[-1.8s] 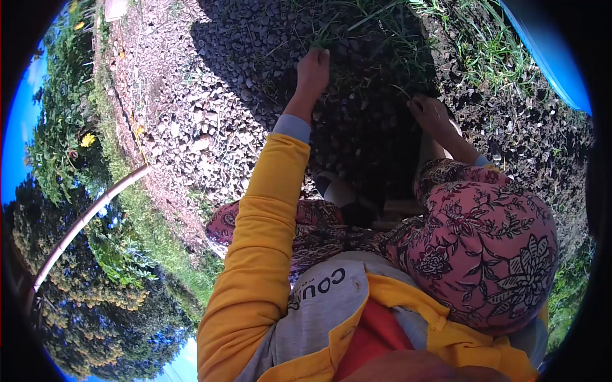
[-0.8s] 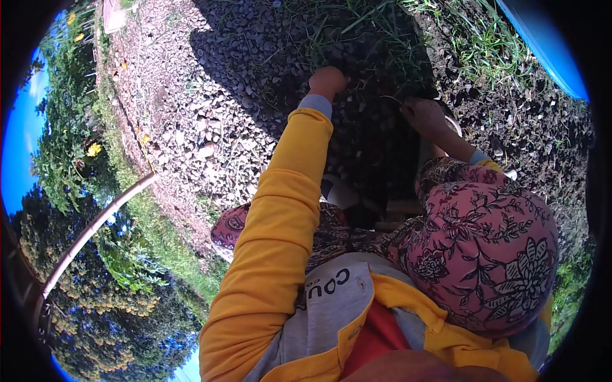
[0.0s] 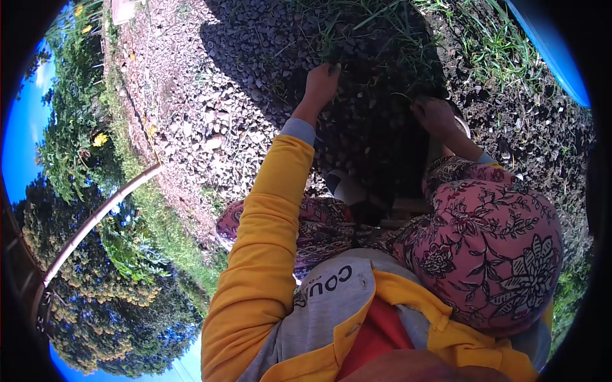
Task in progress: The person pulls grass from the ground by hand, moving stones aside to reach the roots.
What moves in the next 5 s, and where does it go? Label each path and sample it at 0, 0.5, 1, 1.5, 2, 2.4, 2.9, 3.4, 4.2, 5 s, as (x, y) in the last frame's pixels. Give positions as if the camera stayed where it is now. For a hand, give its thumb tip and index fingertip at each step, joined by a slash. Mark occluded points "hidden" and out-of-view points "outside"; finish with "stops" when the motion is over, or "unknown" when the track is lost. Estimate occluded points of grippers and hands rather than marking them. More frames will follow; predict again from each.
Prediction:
left hand: (338, 65)/(333, 69) (352, 54)/(342, 54) (322, 53)/(316, 49) (331, 68)/(325, 64) (337, 69)/(330, 70) (337, 75)/(333, 76) (336, 62)/(333, 57) (339, 71)/(339, 65) (332, 64)/(326, 62) (328, 67)/(327, 64)

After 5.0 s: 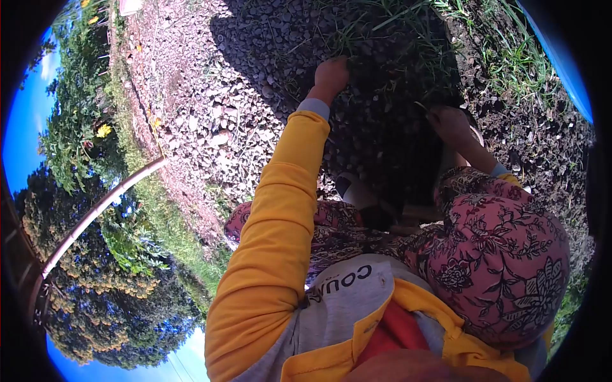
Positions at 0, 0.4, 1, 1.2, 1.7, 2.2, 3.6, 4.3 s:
bunch of green grass with roots: (424, 107) (423, 108) (423, 109) (423, 108) (424, 109) (416, 125) (374, 117) (397, 76)
small tuft of green grass: hidden hidden hidden hidden (371, 117) (375, 120) (352, 135) (351, 134)
left hand: (345, 67)/(344, 64) (357, 116)/(360, 110) (354, 74)/(351, 70) (354, 74)/(353, 71) (361, 119)/(361, 113) (364, 122)/(364, 118) (337, 141)/(338, 134) (336, 135)/(338, 129)
right hand: (430, 116)/(432, 112) (430, 116)/(433, 113) (429, 117)/(432, 113) (430, 116)/(433, 113) (430, 116)/(432, 113) (428, 132)/(427, 126) (387, 115)/(390, 112) (408, 76)/(410, 75)

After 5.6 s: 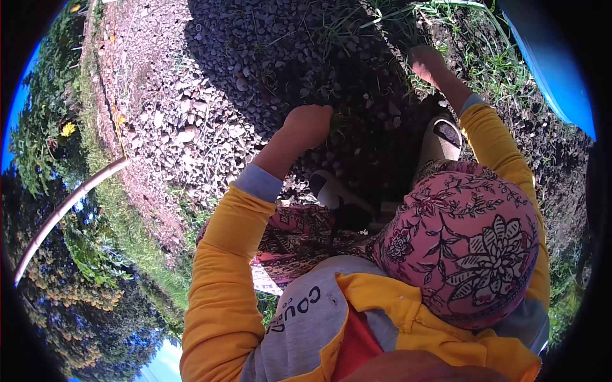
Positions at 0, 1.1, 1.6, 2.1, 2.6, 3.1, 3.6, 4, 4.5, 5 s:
bunch of green grass with roots: (407, 65) (394, 48) (388, 84) (421, 60) (418, 60) (424, 70) (424, 73) (472, 43) (461, 34) (437, 71)
small tuft of green grass: (337, 122) (340, 117) (341, 118) (341, 116) (342, 117) (344, 117) (341, 113) (345, 117) stops
left hand: (322, 121)/(323, 118) (326, 117)/(326, 112) (326, 117)/(327, 111) (325, 116)/(326, 111) (326, 118)/(327, 114) (328, 116)/(329, 112) (324, 115)/(326, 108) (330, 116)/(332, 109) (329, 112)/(330, 108) (334, 111)/(334, 106)
right hand: (414, 58)/(415, 60) (405, 46)/(405, 45) (400, 81)/(398, 75) (428, 52)/(429, 50) (430, 52)/(429, 49) (437, 61)/(437, 60) (432, 73)/(435, 70) (460, 46)/(464, 49) (445, 41)/(452, 43) (442, 66)/(448, 67)

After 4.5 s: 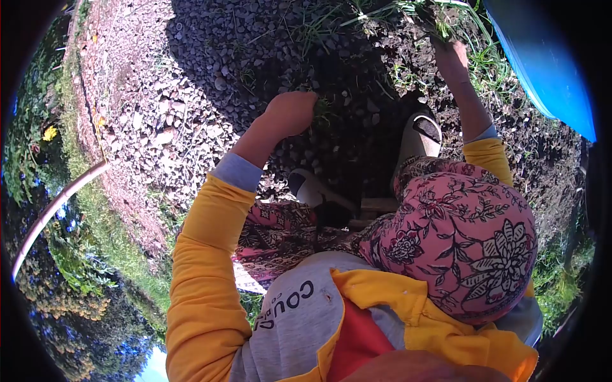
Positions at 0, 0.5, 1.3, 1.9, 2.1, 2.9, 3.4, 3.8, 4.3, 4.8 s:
bunch of green grass with roots: (442, 32) (417, 68) (398, 79) (437, 45) (426, 60) (398, 55) (379, 79) (384, 72) (400, 78) (405, 80)
small tuft of green grass: (322, 109) (327, 111) (335, 106) (338, 99) (337, 101) (335, 103) (334, 105) (332, 102) (342, 91) (356, 96)
left hand: (308, 110)/(308, 105) (312, 108)/(313, 103) (320, 104)/(321, 95) (325, 100)/(326, 92) (324, 103)/(326, 91) unknown
right hand: (426, 38)/(433, 40) (422, 63)/(428, 64) (408, 85)/(409, 83) (427, 57)/(428, 62) (426, 63)/(433, 68) (399, 60)/(404, 63) (393, 85)/(394, 85) (391, 74)/(396, 75) (412, 79)/(415, 78) (420, 86)/(422, 84)

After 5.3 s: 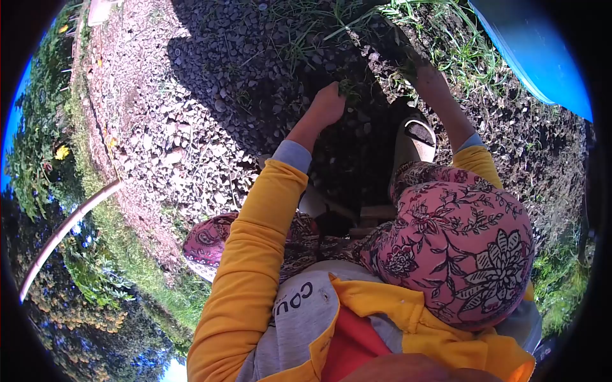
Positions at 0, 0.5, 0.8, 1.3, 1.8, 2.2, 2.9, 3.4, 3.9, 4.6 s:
bunch of green grass with roots: (407, 70) (376, 83) (385, 93) (388, 74) (330, 39) (333, 32) (344, 38) (342, 51) (379, 70) (292, 85)
small tuft of green grass: (348, 92) (357, 86) (384, 93) hidden hidden hidden hidden hidden hidden hidden
left hand: (344, 91)/(342, 88) (353, 91)/(345, 88) (386, 96)/(376, 86) (337, 103)/(327, 94) (321, 98)/(311, 88) (305, 104)/(295, 89) (242, 135)/(230, 113) (240, 115)/(233, 98) (240, 131)/(231, 110) (239, 137)/(233, 120)
right hand: (412, 72)/(411, 54) (384, 89)/(373, 71) (384, 88)/(376, 71) (391, 61)/(388, 56) (342, 37)/(338, 33) (347, 27)/(347, 26) (356, 35)/(357, 36) (353, 48)/(356, 47) (388, 57)/(390, 54) (300, 73)/(292, 69)

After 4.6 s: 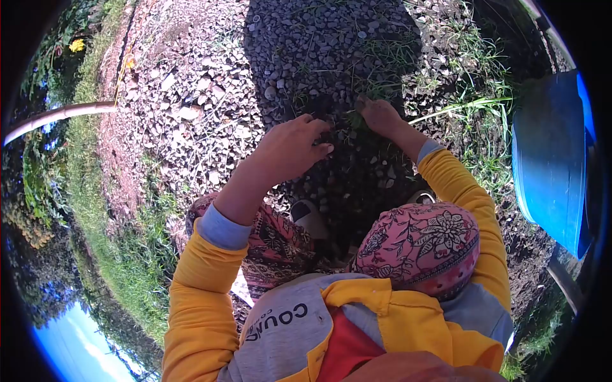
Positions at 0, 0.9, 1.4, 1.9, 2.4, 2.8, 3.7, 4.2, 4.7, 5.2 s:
bunch of green grass with roots: (356, 118) (381, 125) (394, 129) (365, 103) (366, 96) (347, 140) (380, 103) (404, 64) (397, 75) (386, 95)
left hand: (327, 145)/(325, 126) (320, 145)/(311, 131) (318, 149)/(315, 126) (316, 149)/(314, 127) (321, 143)/(318, 122) stops
right hand: (369, 113)/(363, 106) (376, 81)/(379, 79) (399, 113)/(401, 109) (376, 100)/(372, 94) (375, 91)/(376, 90) (361, 144)/(361, 142) (380, 102)/(391, 100) (406, 76)/(408, 72) (402, 84)/(406, 82) (399, 83)/(402, 81)

